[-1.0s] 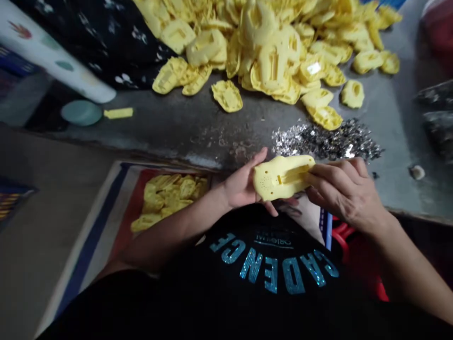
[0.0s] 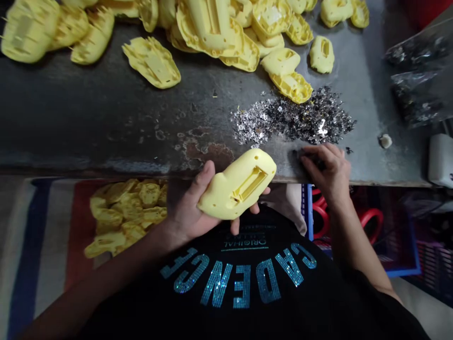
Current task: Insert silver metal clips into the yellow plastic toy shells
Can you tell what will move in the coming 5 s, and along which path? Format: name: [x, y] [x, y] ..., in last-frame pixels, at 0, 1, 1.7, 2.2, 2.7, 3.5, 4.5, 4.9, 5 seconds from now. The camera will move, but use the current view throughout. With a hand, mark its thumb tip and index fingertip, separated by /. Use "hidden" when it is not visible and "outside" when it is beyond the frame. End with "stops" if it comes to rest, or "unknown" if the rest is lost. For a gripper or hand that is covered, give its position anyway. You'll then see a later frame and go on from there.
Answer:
yellow plastic toy shell: [238, 185] [267, 181] [263, 182] [265, 185] [250, 195] [241, 213] [251, 223] [262, 217] [262, 215]
small silver metal clip: hidden hidden hidden [343, 147] [298, 169] [274, 177] hidden hidden hidden
left hand: [209, 157]/[262, 174] [236, 169]/[267, 167] [238, 164]/[268, 172] [237, 165]/[269, 172] [245, 169]/[285, 174] [248, 175]/[280, 183] [255, 211]/[271, 180] [261, 221]/[275, 187] [245, 213]/[266, 185]
right hand: [303, 156]/[300, 153] [329, 147]/[325, 143] [336, 160]/[332, 160] [343, 149]/[338, 149] [303, 174]/[304, 170] [284, 186]/[268, 187] [274, 192]/[278, 181] [278, 191]/[282, 181] [273, 189]/[280, 177]

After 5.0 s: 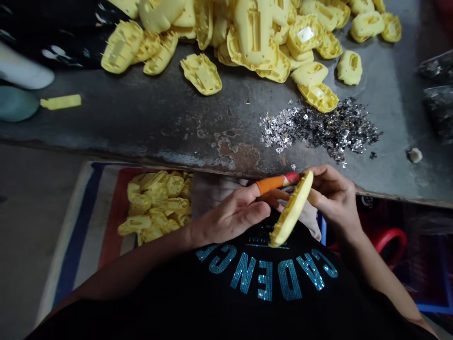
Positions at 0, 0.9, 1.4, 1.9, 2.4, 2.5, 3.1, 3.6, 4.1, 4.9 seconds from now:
yellow plastic toy shell: [292, 208] [249, 171] [264, 182] [270, 192] [275, 197] [276, 198] [275, 197] [277, 198] [293, 212] [273, 181]
small silver metal clip: hidden hidden [296, 183] [291, 186] [285, 186] [285, 185] [281, 187] hidden hidden hidden
left hand: [272, 206]/[289, 185] [241, 174]/[260, 157] [246, 180]/[281, 169] [252, 186]/[289, 173] [260, 188]/[294, 176] [262, 188]/[292, 176] [263, 187]/[291, 174] [266, 193]/[291, 178] [291, 220]/[294, 212] [263, 171]/[280, 173]
right hand: [296, 189]/[302, 179] [297, 176]/[295, 179] [300, 183]/[301, 183] [291, 189]/[300, 191] [287, 187]/[295, 191] [286, 184]/[293, 190] [280, 185]/[287, 189] [290, 190]/[283, 171] [302, 209]/[312, 186] [318, 171]/[314, 170]

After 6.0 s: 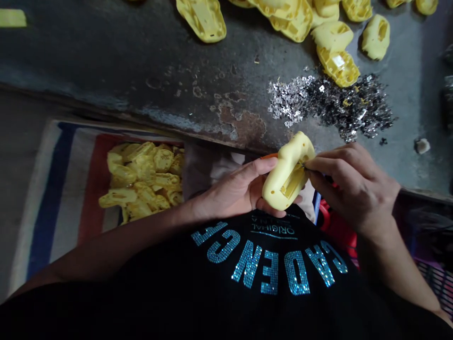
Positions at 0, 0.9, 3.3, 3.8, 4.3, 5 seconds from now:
yellow plastic toy shell: [332, 36] [332, 36] [326, 44] [279, 139] [281, 175] [279, 182]
right hand: [306, 171]/[302, 168] [306, 168]/[313, 161] [316, 57]/[322, 50] [295, 178]/[279, 172] [293, 198]/[290, 182] [346, 147]/[345, 148]

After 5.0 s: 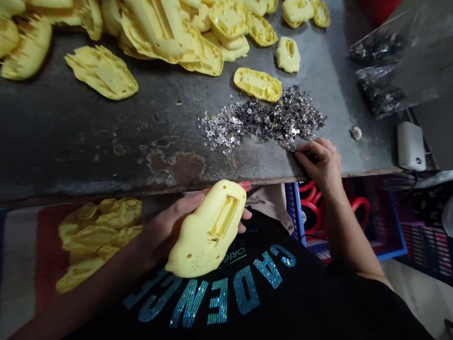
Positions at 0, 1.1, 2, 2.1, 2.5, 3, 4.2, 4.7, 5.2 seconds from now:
yellow plastic toy shell: [209, 229] [224, 215] [227, 226] [228, 227] [227, 225] [218, 220] [214, 222] [122, 193] [161, 187]
small silver metal clip: hidden [289, 160] [246, 195] [247, 196] [249, 196] [238, 194] hidden hidden hidden
left hand: [210, 192]/[243, 193] [217, 180]/[252, 182] [221, 192]/[243, 196] [222, 193]/[244, 195] [219, 191]/[246, 193] [205, 193]/[234, 186] [189, 225]/[224, 197] [145, 239]/[141, 163] [126, 196]/[171, 158]
right hand: [295, 153]/[295, 154] [290, 164]/[290, 164] [254, 196]/[243, 201] [255, 197]/[242, 202] [258, 199]/[242, 202] [253, 196]/[231, 198] [221, 204]/[230, 185] [227, 163]/[227, 166] [238, 147]/[236, 149]

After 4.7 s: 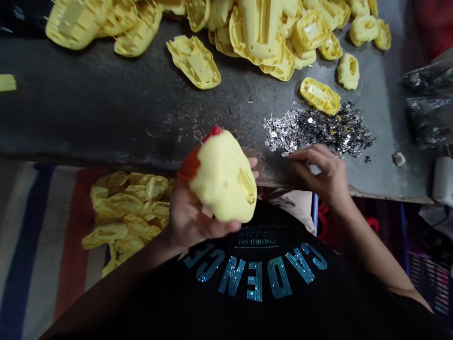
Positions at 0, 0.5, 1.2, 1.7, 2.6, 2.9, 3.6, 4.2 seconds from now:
yellow plastic toy shell: [224, 177] [248, 177] [279, 203] [282, 212] [283, 210] [282, 211] [278, 215] [272, 214]
left hand: [243, 221]/[234, 153] [239, 181]/[248, 151] [272, 193]/[291, 188] [273, 200]/[295, 192] [276, 197]/[296, 183] [276, 201]/[296, 185] [277, 217]/[285, 202] [268, 217]/[274, 191]
right hand: [287, 165]/[284, 167] [288, 149]/[285, 151] [297, 195]/[294, 193] [299, 204]/[298, 206] [296, 200]/[304, 194] [289, 202]/[304, 194] [285, 205]/[285, 181] [281, 205]/[276, 177]

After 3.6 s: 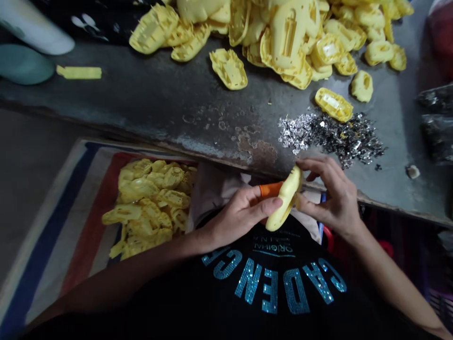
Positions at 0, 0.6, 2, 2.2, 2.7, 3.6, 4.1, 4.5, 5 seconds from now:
yellow plastic toy shell: [284, 199] [278, 196] [281, 181] [283, 187] [282, 190] [282, 192] [197, 187] hidden hidden
yellow plastic toy shell: [334, 105] [334, 105] [334, 105] [334, 105] [334, 105] [334, 105] [334, 105] [344, 92] [320, 181]
small silver metal clip: hidden hidden [311, 173] [299, 180] [291, 180] hidden hidden hidden hidden
left hand: [283, 199]/[291, 191] [275, 196]/[282, 180] [276, 163]/[290, 172] [279, 166]/[293, 175] [276, 168]/[295, 172] [281, 207]/[284, 185] [196, 205]/[191, 184] unknown
right hand: [291, 193]/[294, 166] [287, 192]/[286, 160] [312, 173]/[312, 173] [301, 183]/[299, 182] [299, 186]/[288, 182] [289, 185]/[296, 158] [304, 116]/[308, 95] [326, 101]/[333, 76] [325, 207]/[342, 162]

